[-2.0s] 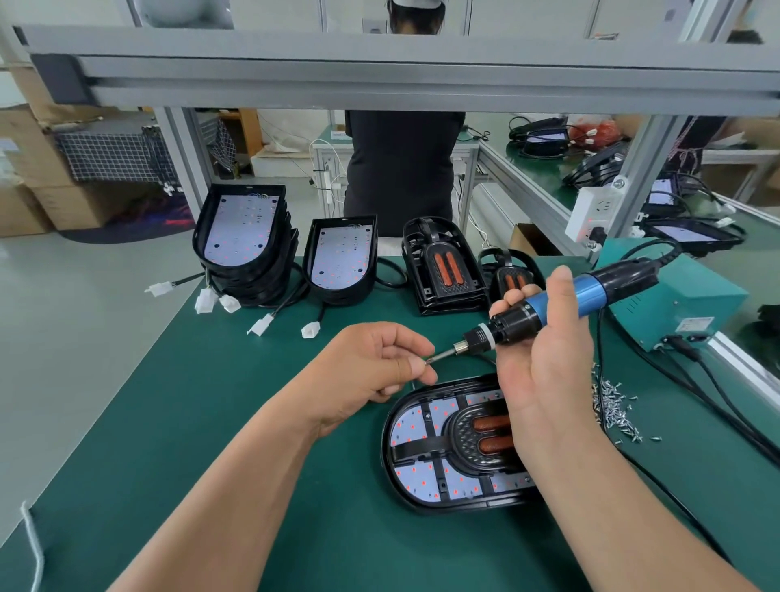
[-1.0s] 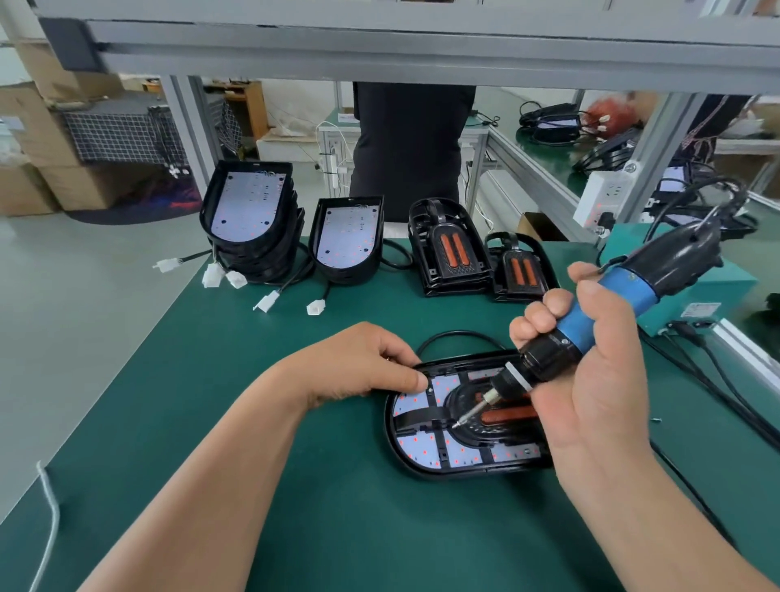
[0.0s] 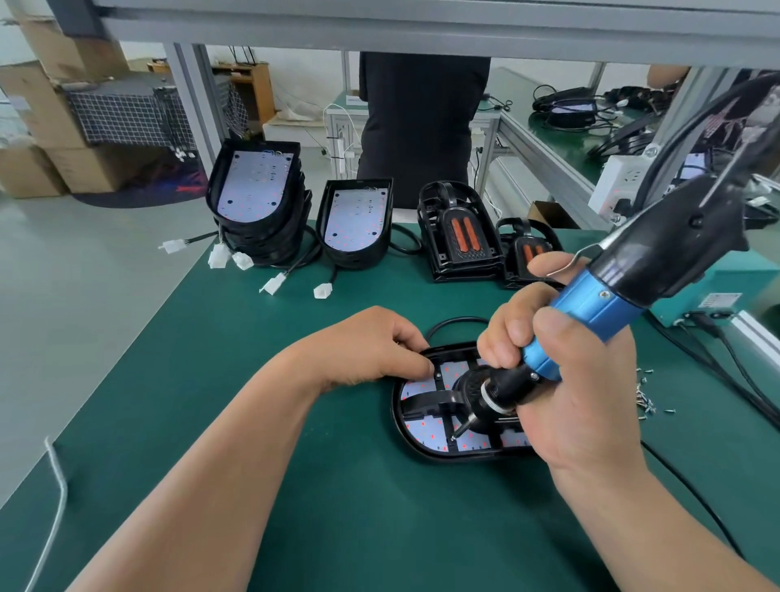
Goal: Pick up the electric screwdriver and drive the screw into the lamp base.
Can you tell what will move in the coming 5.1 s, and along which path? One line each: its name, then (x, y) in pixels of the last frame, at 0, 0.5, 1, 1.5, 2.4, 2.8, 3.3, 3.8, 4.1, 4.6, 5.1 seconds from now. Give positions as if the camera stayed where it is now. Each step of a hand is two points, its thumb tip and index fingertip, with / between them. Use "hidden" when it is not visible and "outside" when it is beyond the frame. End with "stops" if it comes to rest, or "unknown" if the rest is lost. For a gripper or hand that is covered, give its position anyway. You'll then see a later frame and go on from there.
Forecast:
blue and black electric screwdriver: (600, 303) (569, 325) (594, 304) (671, 300) (624, 318) (590, 317) (634, 305) (636, 286) (634, 289) (623, 290) (623, 289)
assembled black lamp with orange strips: (478, 400) (474, 407) (477, 404) (469, 442) stops
small silver screw: (453, 438) (452, 443) (428, 475) stops
small silver screw: hidden hidden hidden hidden hidden (419, 307) (449, 324) (460, 332) (467, 338) stops
left hand: (429, 371)/(425, 375) (430, 372)/(429, 374) (430, 377)/(424, 377) (407, 328)/(429, 324) (420, 302)/(419, 312) (417, 302)/(426, 311) (446, 322)/(450, 328) (453, 341)/(464, 335) (459, 348)/(470, 338) (464, 353)/(472, 342) (462, 355)/(469, 344)
right hand: (527, 314)/(529, 274) (480, 358)/(499, 317) (521, 324)/(529, 264) (678, 250)/(654, 259) (639, 275)/(606, 283) (610, 272)/(576, 278) (654, 266)/(625, 269) (643, 248)/(630, 248) (635, 249)/(627, 251) (626, 249)/(615, 250) (626, 251)/(614, 251)

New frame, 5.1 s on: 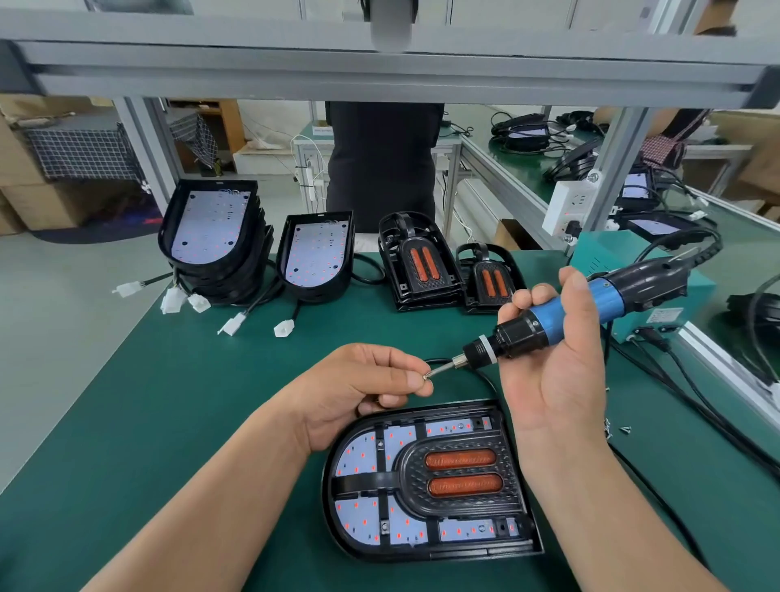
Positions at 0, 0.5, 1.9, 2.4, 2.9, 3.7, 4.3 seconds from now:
blue and black electric screwdriver: (567, 316) (568, 312) (552, 310) (614, 312) (633, 302) (588, 309) (568, 300)
small silver screw: (427, 376) (425, 376) (420, 361) (463, 355) (484, 417) (473, 420) (473, 418)
left hand: (421, 390)/(426, 378) (420, 391)/(426, 379) (415, 379)/(415, 363) (429, 393)/(426, 398) (433, 403)/(431, 410) (438, 413)/(421, 419) (435, 413)/(416, 423)
right hand: (566, 280)/(557, 279) (572, 276)/(555, 275) (539, 290)/(538, 281) (602, 277)/(606, 280) (600, 279)/(601, 262) (520, 317)/(532, 285) (511, 316)/(517, 282)

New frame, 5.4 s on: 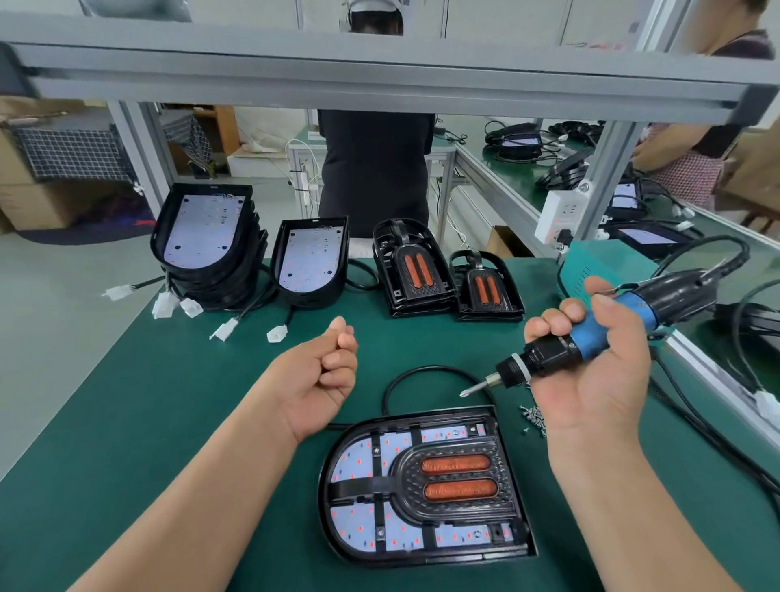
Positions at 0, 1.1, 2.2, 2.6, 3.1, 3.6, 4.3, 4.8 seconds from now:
blue and black electric screwdriver: (603, 331) (568, 322) (557, 327) (551, 330) (567, 331) (627, 340) (652, 374) (644, 380)
assembled black lamp with orange strips: (425, 486) (425, 486) (425, 486) (425, 486) (425, 486) (424, 480) (413, 461) (413, 463)
small silver screw: hidden (407, 373) (418, 381) (416, 376) (423, 371) (469, 419) (490, 498) (485, 504)
left hand: (346, 328)/(349, 332) (408, 383)/(409, 374) (416, 395)/(419, 382) (412, 391)/(417, 377) (409, 367)/(414, 378) (424, 426)/(421, 423) (410, 408)/(407, 412) (414, 409)/(409, 412)
right hand: (580, 301)/(586, 287) (551, 284)/(559, 283) (551, 287)/(549, 291) (549, 294)/(544, 301) (572, 294)/(559, 300) (611, 297)/(605, 297) (609, 364)/(602, 329) (589, 386)/(586, 342)

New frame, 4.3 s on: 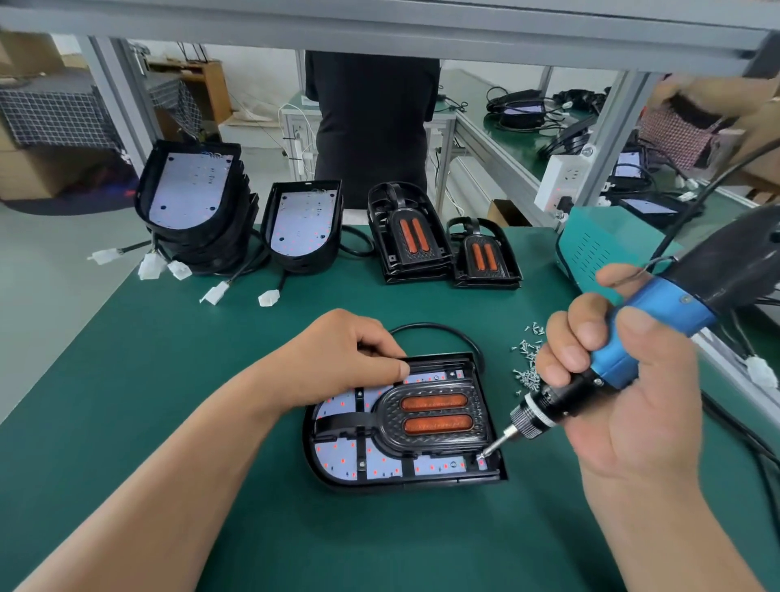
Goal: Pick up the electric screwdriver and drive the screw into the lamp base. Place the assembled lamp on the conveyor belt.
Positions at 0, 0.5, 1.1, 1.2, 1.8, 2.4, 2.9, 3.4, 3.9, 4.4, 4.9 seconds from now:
blue and black electric screwdriver: (652, 327) (644, 333) (630, 350) (625, 348) (668, 325) (727, 340) (656, 358) (651, 361) (694, 371) stops
assembled black lamp with orange strips: (405, 421) (405, 423) (404, 424) (405, 423) (405, 421) (402, 420) (402, 419) (403, 421) (402, 421) (395, 408) (413, 386)
left hand: (403, 370)/(399, 374) (407, 371)/(401, 374) (411, 371)/(404, 372) (411, 370)/(402, 372) (407, 371)/(401, 373) (407, 369)/(402, 374) (407, 368)/(402, 372) (403, 354)/(395, 339) (374, 345)/(339, 366) (393, 357)/(355, 367) (403, 337)/(378, 344)
right hand: (607, 319)/(602, 282) (586, 339)/(585, 294) (558, 355)/(551, 314) (531, 370)/(547, 319) (637, 316)/(601, 277) (703, 299)/(696, 305) (630, 361)/(657, 364) (617, 360)/(640, 346) (489, 360)/(473, 340) (459, 317)/(460, 324) (452, 339)/(447, 312)

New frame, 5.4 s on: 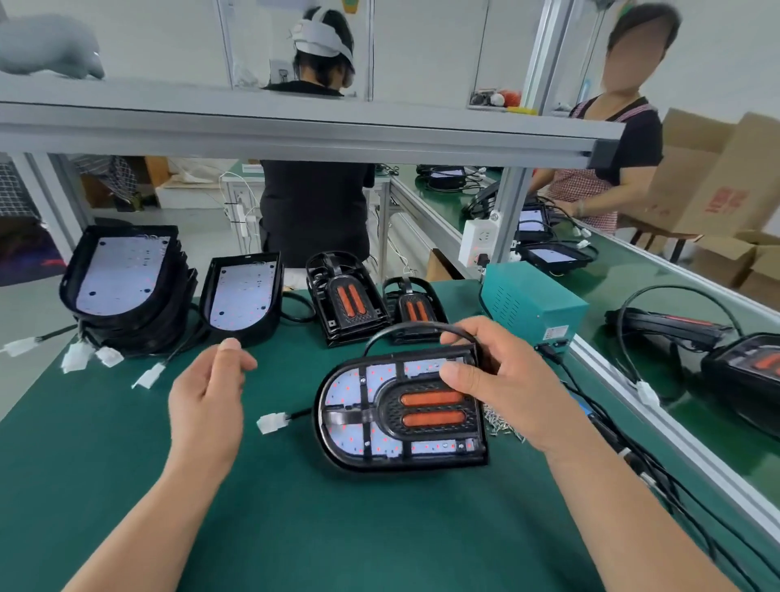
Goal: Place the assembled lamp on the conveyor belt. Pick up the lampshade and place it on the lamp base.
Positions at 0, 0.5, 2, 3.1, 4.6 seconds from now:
assembled black lamp with orange strips: (402, 409) (703, 264) (617, 326) stops
black lamp base with white LED board: (119, 273) (119, 273) (119, 273) (118, 270) (319, 450)
left hand: (228, 346)/(249, 370) (268, 360)/(279, 380) (275, 383)/(288, 369) (259, 384)/(260, 366) (275, 396)/(295, 400)
right hand: (443, 366)/(443, 336) (761, 259)/(778, 253) (478, 320)/(475, 310) (170, 280)/(177, 273) (309, 515)/(301, 517)

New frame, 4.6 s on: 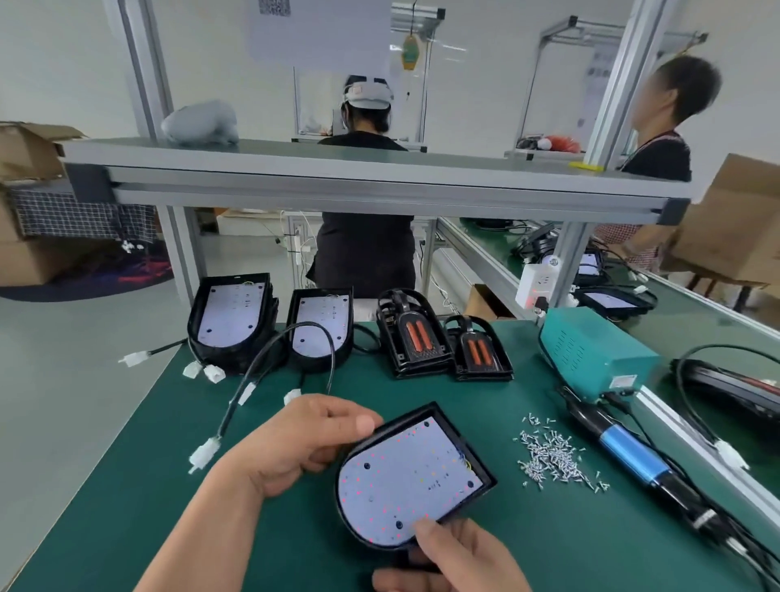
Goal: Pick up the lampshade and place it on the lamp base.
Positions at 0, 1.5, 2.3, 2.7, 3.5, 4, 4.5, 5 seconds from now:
black lamp base with white LED board: (409, 478) (483, 460) (411, 496) (421, 508) (427, 521) (426, 516) (436, 533) (431, 534)
black lampshade with orange strips: (413, 328) (413, 328) (413, 328) (404, 323) (443, 479) (441, 502) (449, 523) (449, 523)
left hand: (371, 423)/(380, 429) (406, 441)/(373, 469) (379, 452)/(384, 448) (390, 455)/(394, 455) (389, 401)/(384, 457) (403, 469)/(404, 469) (417, 474)/(395, 487) (379, 431)/(397, 428)
right hand: (401, 539)/(392, 541) (452, 391)/(446, 396) (442, 360)/(450, 362) (404, 346)/(424, 332) (494, 514)/(459, 459) (478, 531)/(439, 484) (536, 458)/(521, 426) (617, 459)/(632, 442)

